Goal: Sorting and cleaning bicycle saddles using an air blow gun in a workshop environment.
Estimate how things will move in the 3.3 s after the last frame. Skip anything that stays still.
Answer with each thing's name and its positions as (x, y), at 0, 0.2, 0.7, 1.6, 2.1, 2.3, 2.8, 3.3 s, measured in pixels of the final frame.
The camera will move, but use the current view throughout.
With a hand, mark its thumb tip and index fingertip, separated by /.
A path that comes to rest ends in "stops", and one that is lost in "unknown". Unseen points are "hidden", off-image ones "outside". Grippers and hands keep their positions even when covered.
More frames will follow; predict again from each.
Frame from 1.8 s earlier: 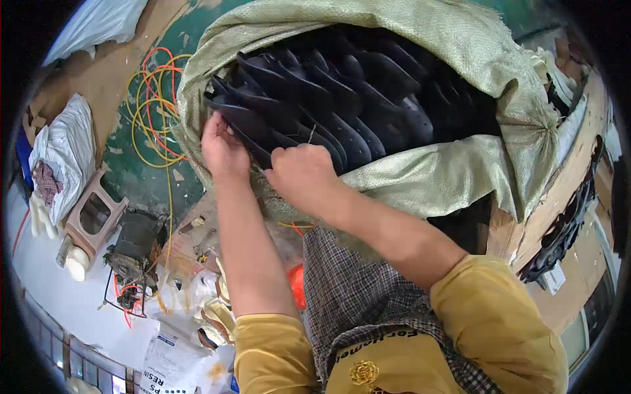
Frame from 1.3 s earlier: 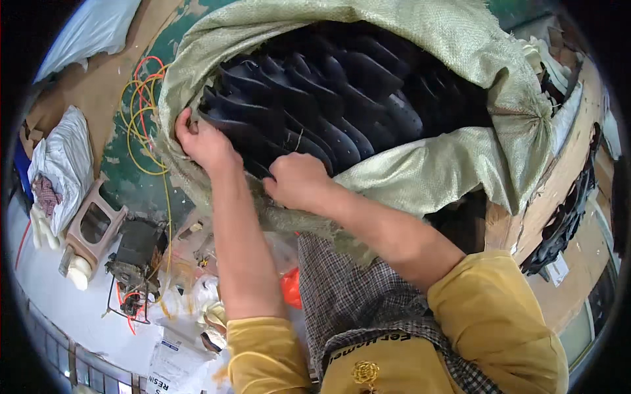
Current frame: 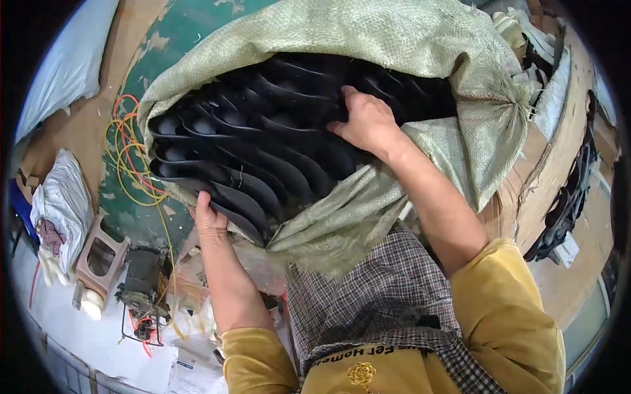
large stack of black saddles: (251, 143) (251, 140) (241, 157) (542, 366) (464, 387) (462, 377) (447, 349) (444, 350)
left hand: (202, 193)/(210, 173) (204, 195)/(209, 174) (194, 225)/(199, 196) (519, 372)/(538, 322) outside/(479, 381) outside/(471, 384) (427, 357)/(453, 345) (415, 358)/(442, 347)
right hand: (335, 127)/(348, 90) (327, 117)/(333, 83) (332, 145)/(327, 109) (507, 366)/(536, 345) (446, 385)/(453, 384) (447, 365)/(454, 367) (431, 353)/(431, 346) (394, 358)/(399, 356)

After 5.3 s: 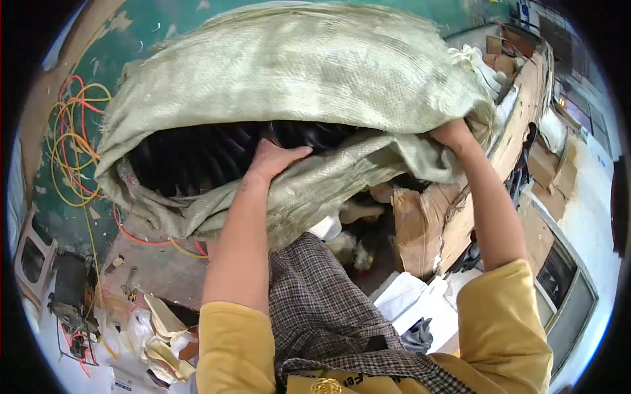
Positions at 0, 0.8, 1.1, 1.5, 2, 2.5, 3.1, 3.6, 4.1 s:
green woven sack: (291, 103) (292, 103) (307, 118) (287, 99) (280, 93) (278, 91) (257, 87) stops
small stack of black saddles: (306, 135) (316, 136) (292, 88) (286, 92) (281, 118) (276, 130) (274, 108) (280, 123) (271, 134)
left hand: (309, 152)/(276, 126) (310, 140)/(295, 126) (269, 107)/(263, 100) (276, 115)/(264, 102) (255, 141)/(247, 122) (232, 159)/(223, 131) (237, 114)/(226, 102) (251, 133)/(254, 113) (257, 289)/(211, 150)
right hand: (425, 116)/(424, 93) (407, 110)/(405, 87) (381, 53)/(383, 33) (378, 68)/(372, 47) (369, 104)/(379, 78) (352, 140)/(365, 92) (354, 102)/(377, 81) (319, 133)/(332, 118) (342, 204)/(358, 139)

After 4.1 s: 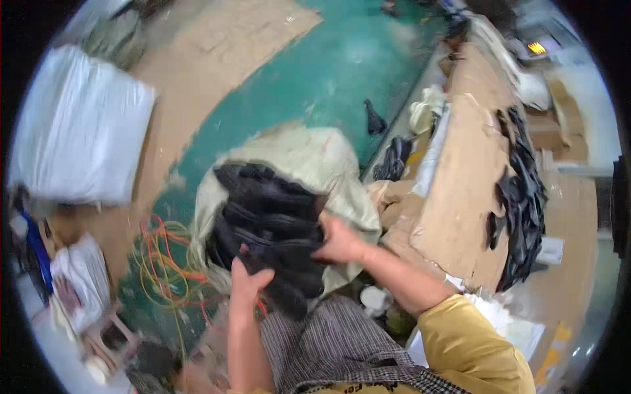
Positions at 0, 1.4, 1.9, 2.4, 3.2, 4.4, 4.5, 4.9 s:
small stack of black saddles: (276, 231) outside outside outside stops
black bicycle saddle: hidden hidden outside outside (506, 366) (485, 389) stops
left hand: (272, 273)/(257, 238) outside outside outside (503, 339)/(505, 330) (473, 365)/(476, 360) stops
right hand: (310, 249)/(311, 223) outside outside outside outside outside outside outside

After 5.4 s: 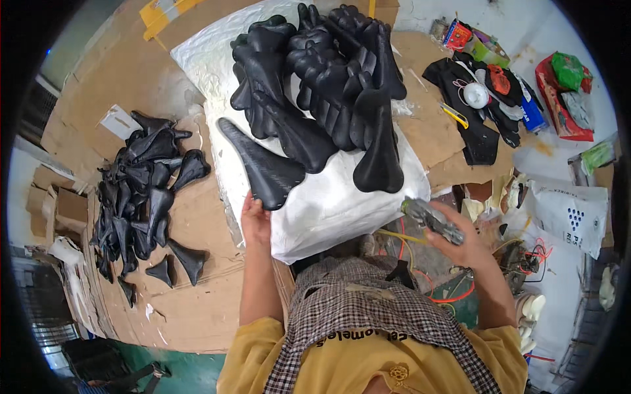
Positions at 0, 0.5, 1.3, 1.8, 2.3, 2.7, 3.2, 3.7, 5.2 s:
metal air spray gun: (434, 221) (443, 221) (459, 229) (477, 258) (467, 272) (489, 243) (490, 219) (501, 182) (499, 192)
black bicycle saddle: (263, 167) (262, 144) (247, 124) hidden hidden hidden hidden hidden hidden
black bicycle saddle: (380, 158) (380, 158) (380, 158) (380, 158) (379, 154) (310, 153) hidden hidden hidden
black bicycle saddle: hidden hidden hidden hidden hidden (380, 123) (364, 109) (174, 128) hidden
black bicycle saddle: hidden hidden hidden hidden hidden hidden hidden (412, 109) (350, 92)
left hand: (260, 200)/(253, 189) (267, 174)/(261, 162) (246, 146)/(238, 145) (306, 158)/(301, 146) (362, 172)/(363, 162) (299, 174)/(298, 160) (365, 126)/(361, 117) (231, 135)/(226, 136) (332, 109)/(324, 96)
right hand: (431, 238)/(430, 204) (437, 242)/(438, 205) (454, 244)/(456, 215) (474, 267)/(475, 247) (464, 282)/(468, 260) (485, 253)/(487, 230) (491, 229)/(493, 208) (504, 193)/(501, 168) (503, 201)/(497, 177)

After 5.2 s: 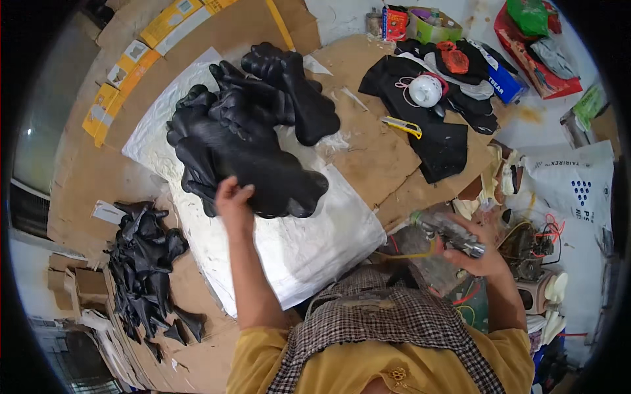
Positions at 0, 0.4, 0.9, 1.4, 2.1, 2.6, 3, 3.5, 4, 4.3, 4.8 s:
metal air spray gun: (451, 233) (440, 219) (428, 231) (421, 236) (413, 223) (420, 197) (409, 181) (432, 200) (414, 219) (409, 179) (400, 217)
black bicycle saddle: (251, 169) (159, 237) hidden hidden hidden hidden hidden hidden hidden hidden hidden
black bicycle saddle: hidden (289, 188) (266, 185) hidden hidden hidden hidden hidden hidden hidden hidden
black bicycle saddle: hidden hidden hidden (255, 164) (149, 274) hidden hidden hidden hidden hidden hidden
black bicycle saddle: hidden hidden hidden hidden (280, 180) (266, 190) (195, 232) hidden hidden hidden hidden
black bicycle saddle: hidden hidden hidden hidden hidden hidden (262, 167) (265, 168) (233, 170) (129, 272) hidden
left hand: (243, 190)/(233, 179) (212, 207)/(210, 202) (270, 202)/(261, 195) (248, 175)/(242, 168) (154, 286)/(156, 281) (278, 204)/(273, 193) (223, 244)/(216, 232) (264, 177)/(257, 174) (222, 188)/(217, 186) (164, 244)/(167, 237) (272, 179)/(268, 171)
right hand: (446, 256)/(441, 221) (436, 247)/(429, 207) (429, 250)/(424, 218) (422, 254)/(417, 225) (413, 239)/(406, 213) (421, 219)/(406, 188) (404, 204)/(400, 194) (431, 227)/(423, 199) (411, 236)/(405, 209) (403, 203)/(395, 173) (400, 232)/(395, 210)

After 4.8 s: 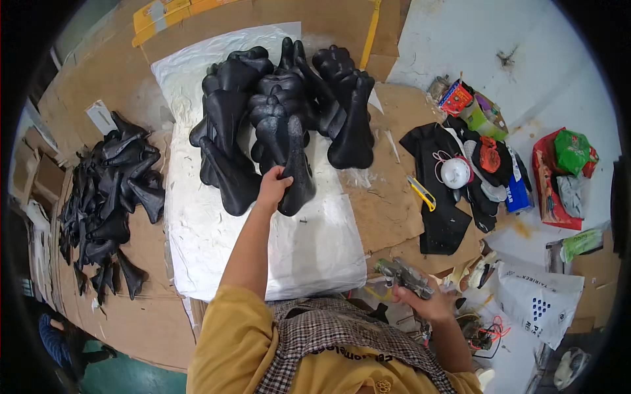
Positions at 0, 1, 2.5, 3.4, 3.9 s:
metal air spray gun: (405, 278) (446, 255) (378, 193) (317, 277) (291, 219)
black bicycle saddle: (232, 179) (232, 179) (232, 179) (242, 178) (155, 172)
left hand: (288, 179)/(287, 170) (270, 155)/(268, 146) (347, 262)/(351, 265) (228, 189)/(229, 178) (145, 187)/(148, 180)
right hand: (402, 291)/(402, 269) (438, 273)/(438, 244) (390, 192)/(359, 188) (303, 294)/(318, 262) (271, 235)/(286, 213)

